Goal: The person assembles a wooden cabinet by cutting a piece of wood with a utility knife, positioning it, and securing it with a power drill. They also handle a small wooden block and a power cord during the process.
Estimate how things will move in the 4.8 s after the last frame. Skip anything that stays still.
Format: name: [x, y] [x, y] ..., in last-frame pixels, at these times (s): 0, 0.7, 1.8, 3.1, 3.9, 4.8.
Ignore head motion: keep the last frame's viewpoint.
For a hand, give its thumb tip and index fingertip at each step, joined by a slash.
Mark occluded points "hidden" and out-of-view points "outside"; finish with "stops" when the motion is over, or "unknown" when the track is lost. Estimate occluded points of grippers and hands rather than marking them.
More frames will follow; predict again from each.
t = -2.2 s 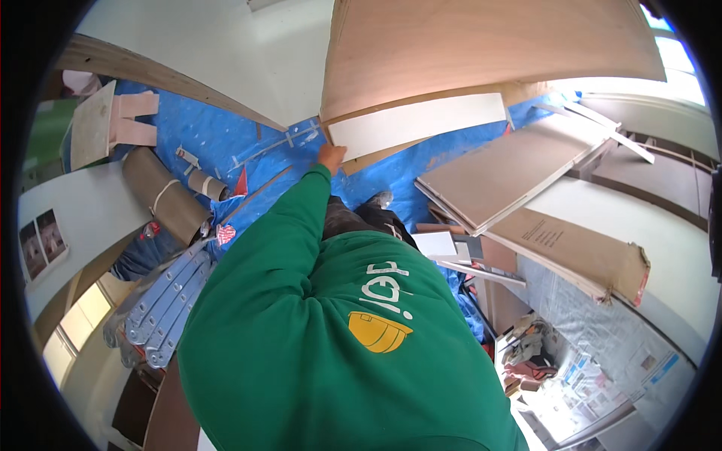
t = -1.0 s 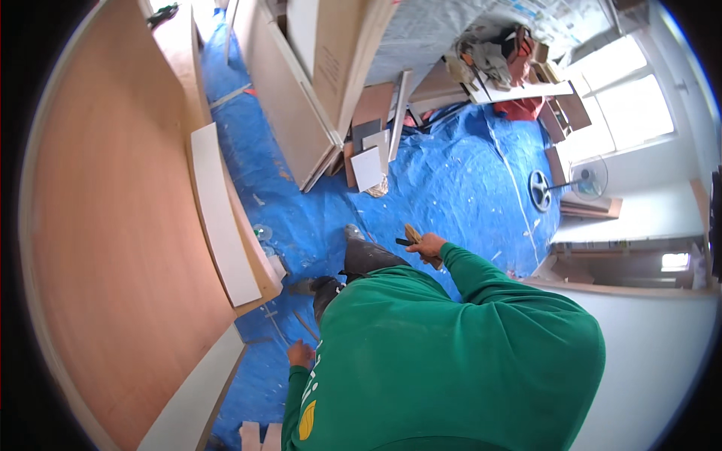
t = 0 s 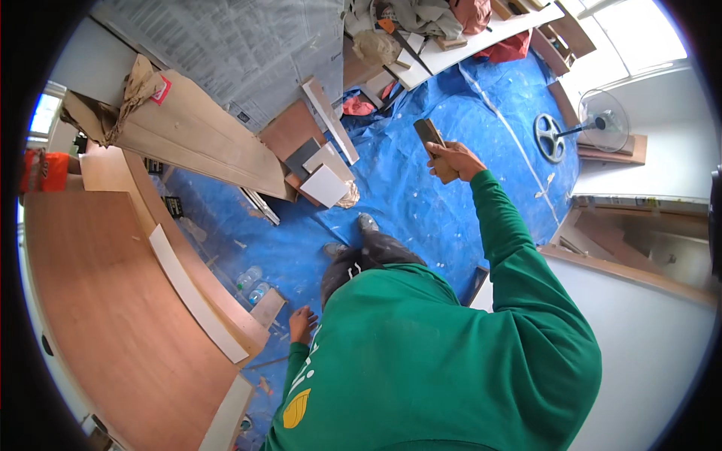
large plywood cabinet: [118, 316] [118, 316] [118, 316] [147, 378] [146, 370] [163, 362]
left hand: [305, 306]/[307, 307] [376, 284]/[375, 284] [385, 328]/[389, 322] [209, 434]/[211, 447] [203, 440]/outside [198, 439]/[201, 442]
right hand: [430, 149]/[429, 158] [427, 40]/[431, 45] [371, 96]/[378, 80] [126, 438]/[113, 434] [126, 442]/[109, 429] [129, 435]/[118, 433]

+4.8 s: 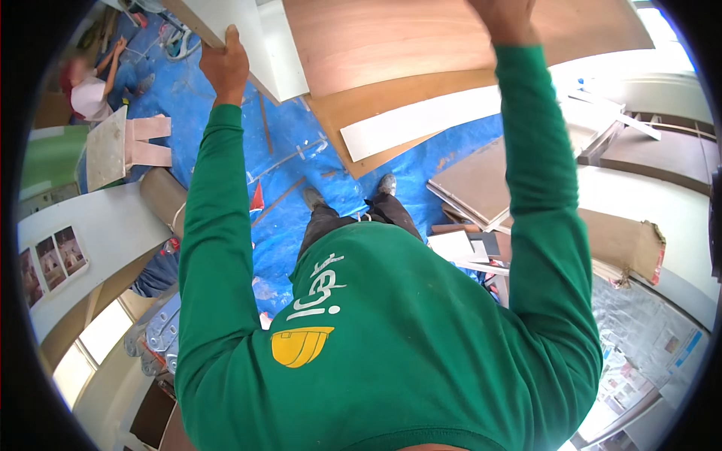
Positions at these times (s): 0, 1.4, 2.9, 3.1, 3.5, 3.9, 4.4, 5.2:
white laminated wooden board: [420, 122] [420, 141] [517, 299] [519, 288] [494, 258] [481, 246] [494, 245] hidden
large plywood cabinet: [400, 39] outside outside stops
left hand: [234, 27]/[218, 26] [205, 43]/[196, 53] [466, 273]/[476, 274] [473, 263]/[478, 254] [365, 244]/[359, 229] [346, 280]/[335, 289] [340, 266]/[336, 276] [317, 278]/[320, 284]
right hand: outside [418, 167]/[415, 109] [481, 297]/[489, 291] [488, 282]/[491, 278] [485, 250]/[491, 245] [481, 241]/[488, 243] [415, 241]/[415, 241] [402, 210]/[404, 211]

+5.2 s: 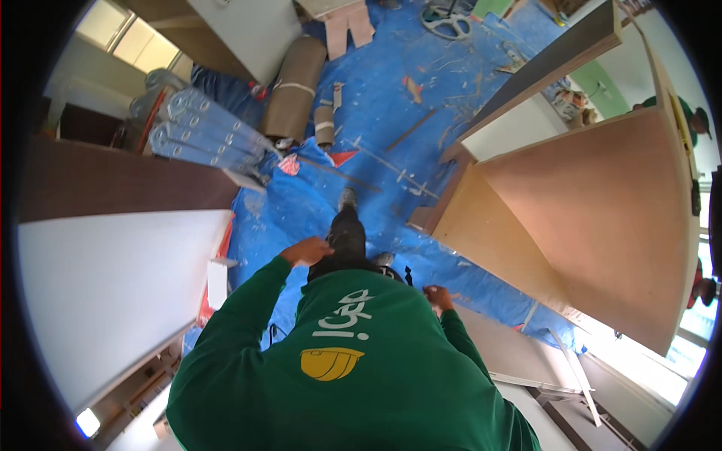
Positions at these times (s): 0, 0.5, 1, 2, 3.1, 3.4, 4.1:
power cord with plug: hidden hidden [433, 69] [433, 69] [433, 69] [433, 69] [459, 82]
left hand: [333, 252]/[325, 257] [315, 180]/[309, 190] [318, 140]/[318, 141] [402, 11]/[395, 11] [461, 50]/[464, 51] [461, 51]/[463, 50] [482, 53]/[484, 50]
right hand: [422, 289]/[422, 290] [415, 241]/[416, 250] [423, 183]/[423, 187] [454, 50]/[459, 59] [471, 31]/[472, 35] [480, 32]/[480, 35] [497, 57]/[496, 60]

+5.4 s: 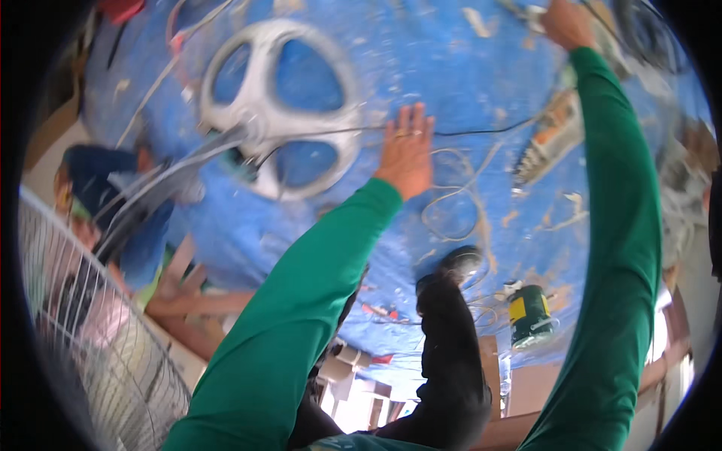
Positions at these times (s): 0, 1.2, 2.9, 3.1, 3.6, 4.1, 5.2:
teal power drill: [239, 167] [262, 212] outside outside outside outside outside
power cord with plug: [479, 169] [442, 162] hidden [440, 338] [394, 429] [416, 445] [428, 409]
left hand: [427, 161]/[425, 116] [251, 210]/[250, 212] outside outside unknown
right hand: [537, 12]/[548, 14] [428, 376]/[429, 379] outside/[372, 450] outside outside outside outside

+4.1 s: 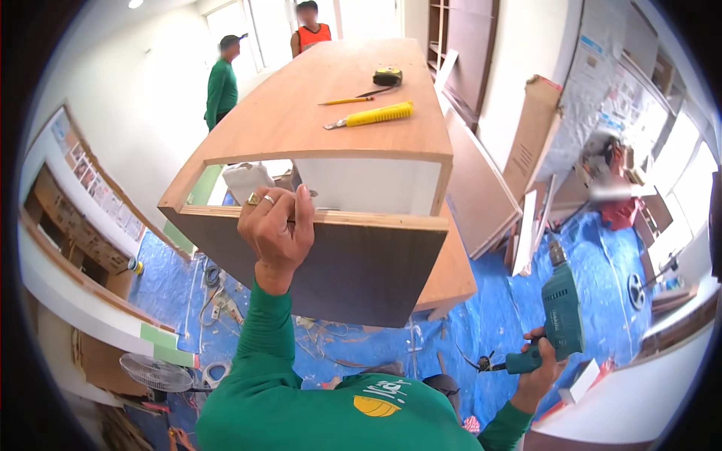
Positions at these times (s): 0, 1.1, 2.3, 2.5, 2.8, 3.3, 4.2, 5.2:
teal power drill: [561, 316] [537, 245] [542, 244] [543, 236] [545, 228] [551, 225] [553, 177] [477, 85]
power cord with plug: [465, 356] [497, 340] [503, 334] [502, 330] [507, 317] [504, 315] [490, 280] [483, 260]
left hand: [303, 189]/[298, 211] [429, 163]/[402, 139] [472, 367]/[468, 375] [486, 368]/[482, 380] [484, 346]/[477, 357] [343, 130]/[328, 145] [281, 151]/[274, 148] [375, 178]/[356, 189]
right hand: [546, 341]/[554, 324] [542, 253]/[537, 248] [548, 253]/[543, 247] [549, 245]/[545, 238] [552, 236]/[548, 227] [557, 235]/[553, 226] [560, 189]/[552, 181] [497, 100]/[483, 105]

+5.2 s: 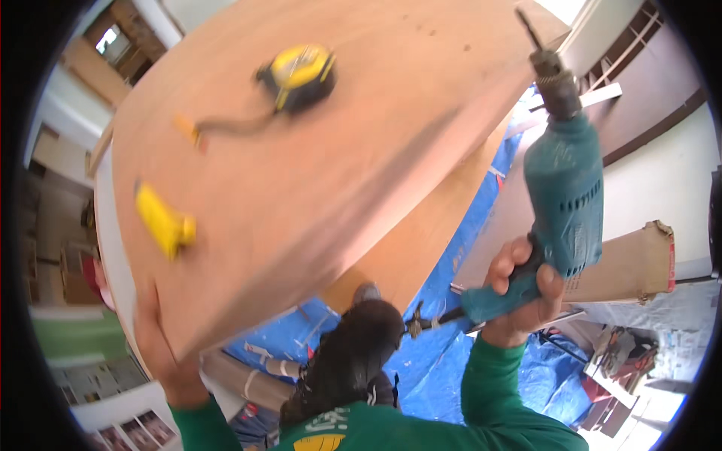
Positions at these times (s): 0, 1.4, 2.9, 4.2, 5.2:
teal power drill: [562, 197] [567, 24] outside outside outside
power cord with plug: [406, 328] [530, 296] [475, 169] [434, 190] [434, 190]
left hand: [145, 281]/[161, 255] [195, 319]/[229, 339] [195, 294]/[227, 318] [356, 385]/[373, 357] [357, 371]/[376, 343]
right hand: [551, 270]/[525, 243] [597, 59]/[581, 64] [465, 10]/[459, 24] outside/[436, 5] [163, 313]/[179, 269]

